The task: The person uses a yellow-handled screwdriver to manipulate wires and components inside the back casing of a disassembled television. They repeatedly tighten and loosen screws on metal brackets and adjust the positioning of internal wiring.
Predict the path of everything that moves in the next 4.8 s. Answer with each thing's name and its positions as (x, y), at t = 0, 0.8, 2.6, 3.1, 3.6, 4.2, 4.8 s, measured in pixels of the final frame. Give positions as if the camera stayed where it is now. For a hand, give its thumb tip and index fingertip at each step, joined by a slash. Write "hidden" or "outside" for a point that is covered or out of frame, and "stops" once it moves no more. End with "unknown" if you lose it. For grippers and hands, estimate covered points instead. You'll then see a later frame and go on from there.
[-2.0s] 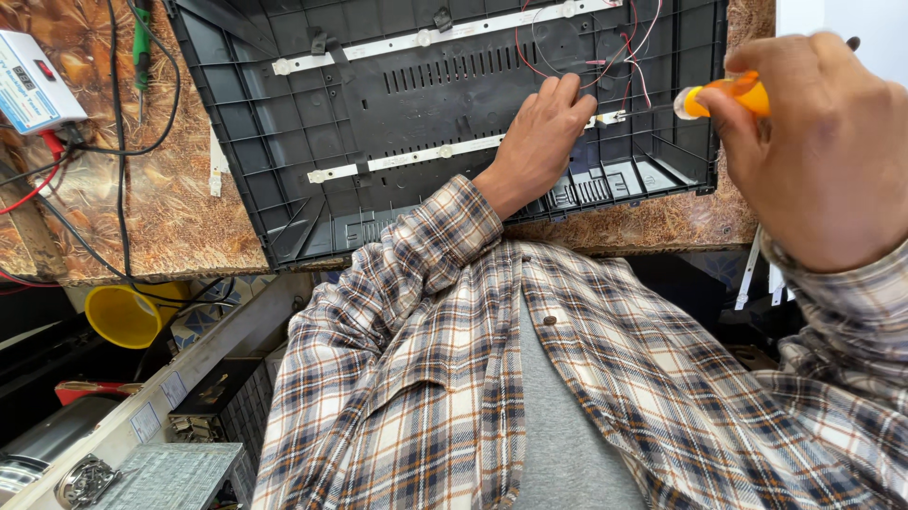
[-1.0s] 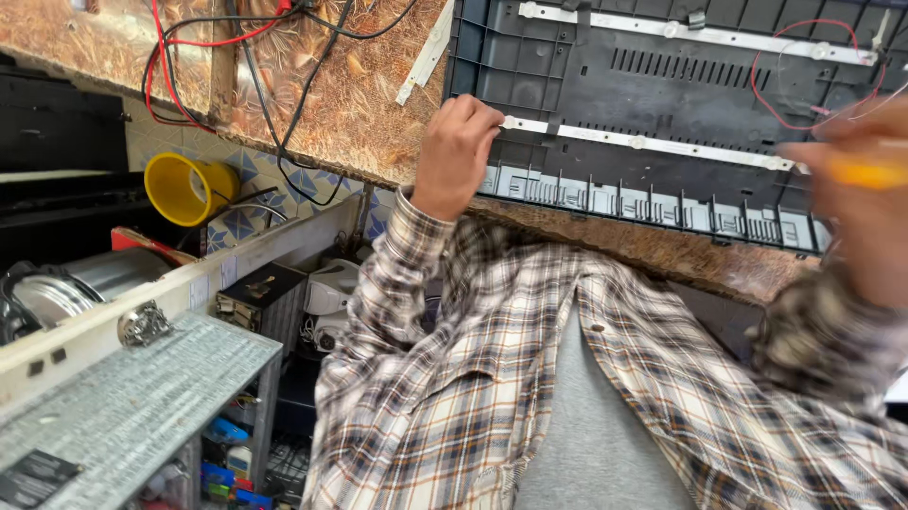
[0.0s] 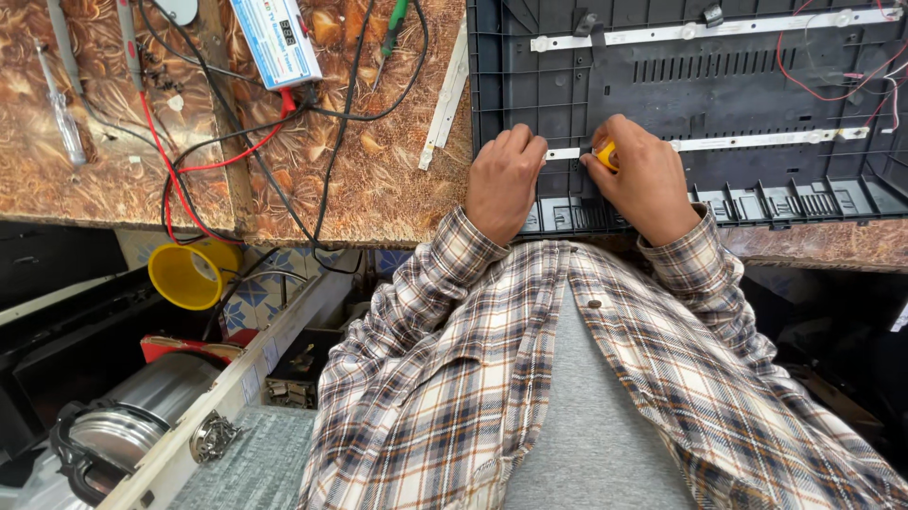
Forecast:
yellow-handled screwdriver: (604, 154) (620, 160) hidden hidden (713, 169) (717, 60) outside
white LED backlight strip: (714, 28) (714, 28) (714, 28) (714, 28) (714, 28) (687, 21) (696, 28)
left hand: (541, 160)/(537, 158) (472, 131)/(472, 125) (525, 161)/(526, 142) (524, 155)/(532, 139) (522, 157)/(534, 143) (534, 54)/(537, 36) (542, 38)/(540, 34)
right hand: (589, 160)/(601, 142) (596, 164)/(608, 112) unknown

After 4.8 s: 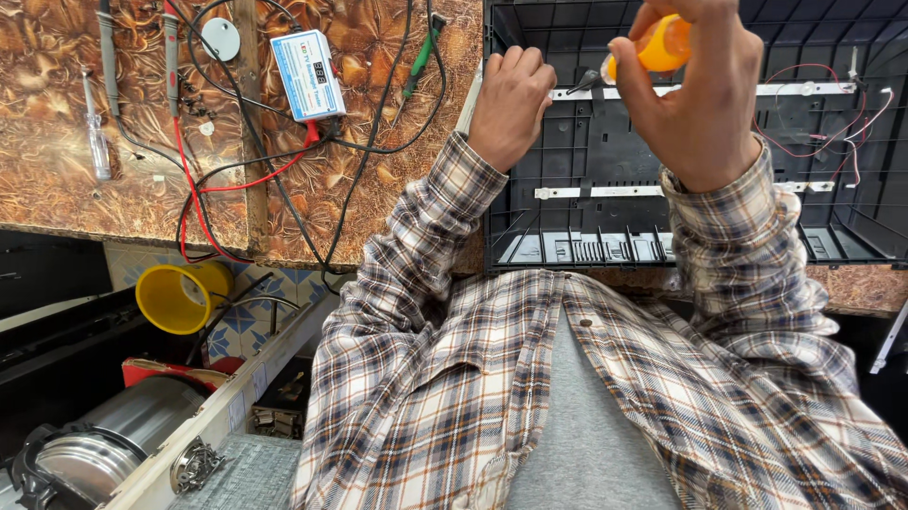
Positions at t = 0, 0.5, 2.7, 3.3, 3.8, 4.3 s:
yellow-handled screwdriver: (624, 64) (597, 57) hidden (633, 66) (787, 95) (677, 93)
white LED backlight strip: (681, 92) (733, 92) (642, 92) (626, 91) (712, 93) (670, 96)
right hand: (619, 29)/(653, 13) (579, 31)/(599, 3) unknown

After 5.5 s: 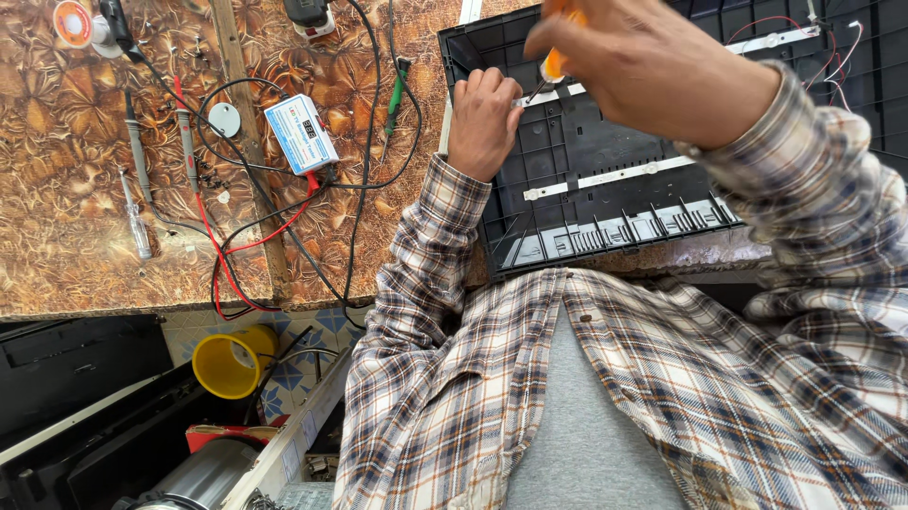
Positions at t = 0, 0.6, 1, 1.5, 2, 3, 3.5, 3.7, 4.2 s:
yellow-handled screwdriver: (555, 65) (561, 66) (647, 81) (731, 155) (730, 168) (696, 143) (566, 83) (560, 82) hidden
white LED backlight strip: (738, 48) (726, 52) (614, 81) (673, 66) (672, 67) (660, 69) (682, 62) (680, 63) (667, 65)
right hand: (575, 68)/(551, 42) (566, 53)/(562, 37) (688, 53)/(688, 50) (800, 138)/(789, 140) (795, 164)/(783, 161) (763, 140)/(758, 111) (563, 79)/(557, 61) (556, 75)/(549, 61) (532, 74)/(545, 81)

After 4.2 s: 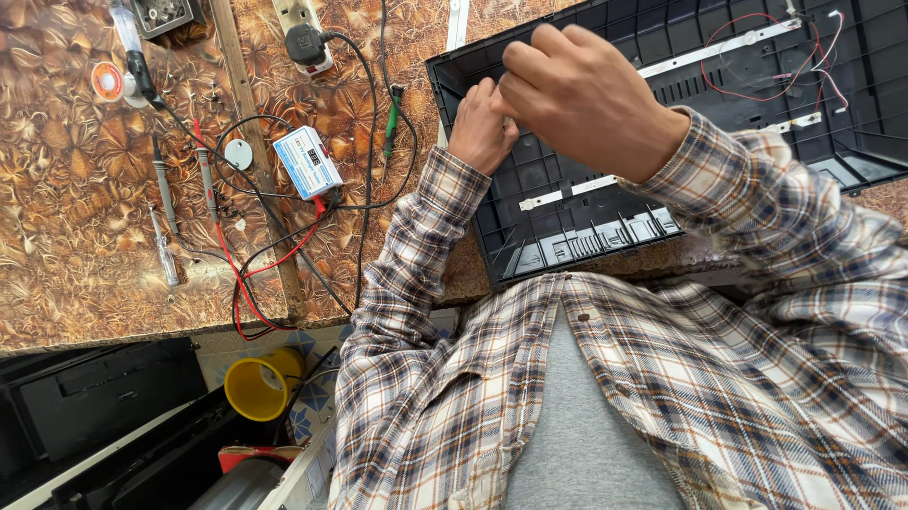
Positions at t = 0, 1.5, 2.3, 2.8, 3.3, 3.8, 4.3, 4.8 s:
yellow-handled screwdriver: hidden (534, 75) (630, 91) (663, 133) (657, 142) (628, 157) (618, 150) (648, 91)
white LED backlight strip: (653, 69) (696, 55) (600, 90) (647, 74) (644, 72) (643, 74) (643, 74) (650, 70)
left hand: (506, 125)/(506, 115) (501, 125)/(504, 114) (504, 123)/(504, 117) (515, 118)/(508, 116) (514, 116)/(512, 105) (449, 93)/(448, 97) (407, 149)/(409, 145) (483, 119)/(483, 114)
right hand: (510, 91)/(523, 96) (517, 94)/(533, 65) (671, 67)/(666, 56) (720, 113)/(715, 107) (713, 119)/(709, 114) (663, 160)/(658, 142) (628, 165)/(632, 136) (548, 103)/(557, 88)

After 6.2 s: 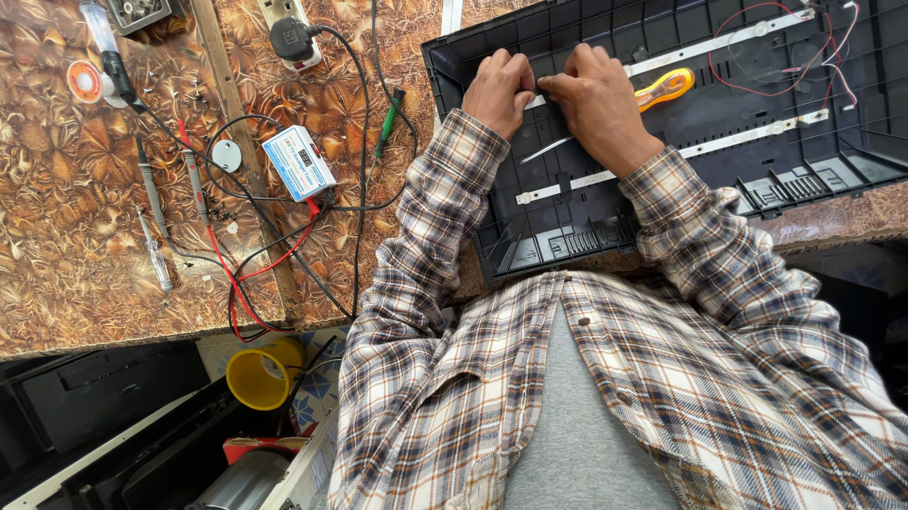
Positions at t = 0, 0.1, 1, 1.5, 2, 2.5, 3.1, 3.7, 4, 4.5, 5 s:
white LED backlight strip: (653, 64) (653, 62) (658, 62) (640, 68) stops
left hand: (528, 97)/(525, 89) (528, 97)/(524, 89) (517, 92)/(522, 90) (514, 94)/(532, 90) (501, 76)/(518, 67) (520, 93)/(533, 87) (523, 192)/(539, 189) (524, 193)/(538, 188) (526, 193)/(540, 187) (580, 207)/(584, 202) (592, 210)/(596, 210)
right hand: (552, 85)/(540, 81) (556, 94)/(541, 81) (567, 133)/(565, 87) (569, 133)/(553, 95) (573, 126)/(544, 104) (579, 136)/(562, 97) (571, 198)/(555, 179) (572, 219)/(554, 178) (570, 217)/(558, 174) (576, 225)/(576, 193) (671, 144)/(667, 123)

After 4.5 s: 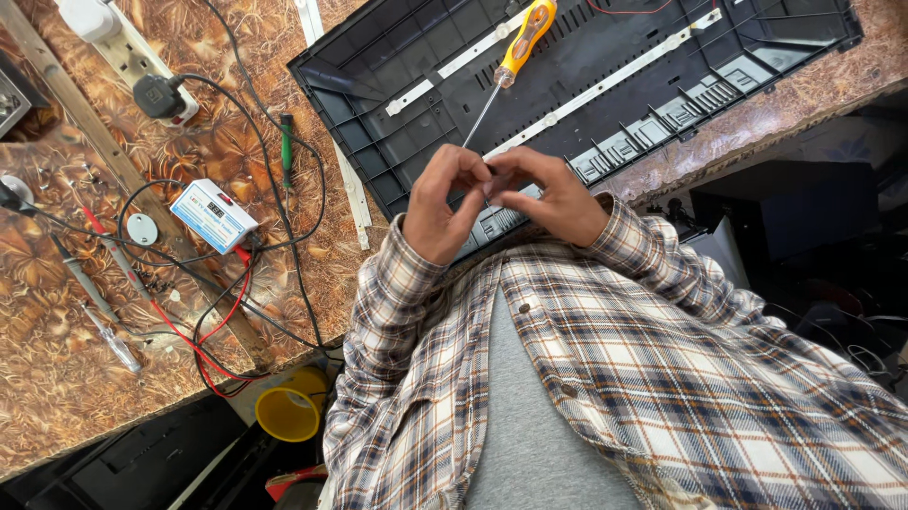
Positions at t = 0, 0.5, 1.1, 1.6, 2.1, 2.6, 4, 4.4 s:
white LED backlight strip: (589, 95) (589, 95) (565, 114) (575, 104) (602, 84) (609, 83) (620, 81) (618, 79)
left hand: (486, 182)/(487, 176) (509, 179)/(511, 178) (537, 163)/(530, 164) (564, 115)/(551, 97) (559, 112)/(552, 105) (571, 101)/(567, 93) (566, 94)/(570, 106) (565, 97)/(571, 107)
right hand: (490, 201)/(481, 168) (572, 87)/(559, 67) (566, 81)/(569, 82) (578, 89)/(582, 88) (597, 105)/(604, 106) (607, 121)/(581, 100) (566, 129)/(579, 114) (573, 120)/(580, 123)

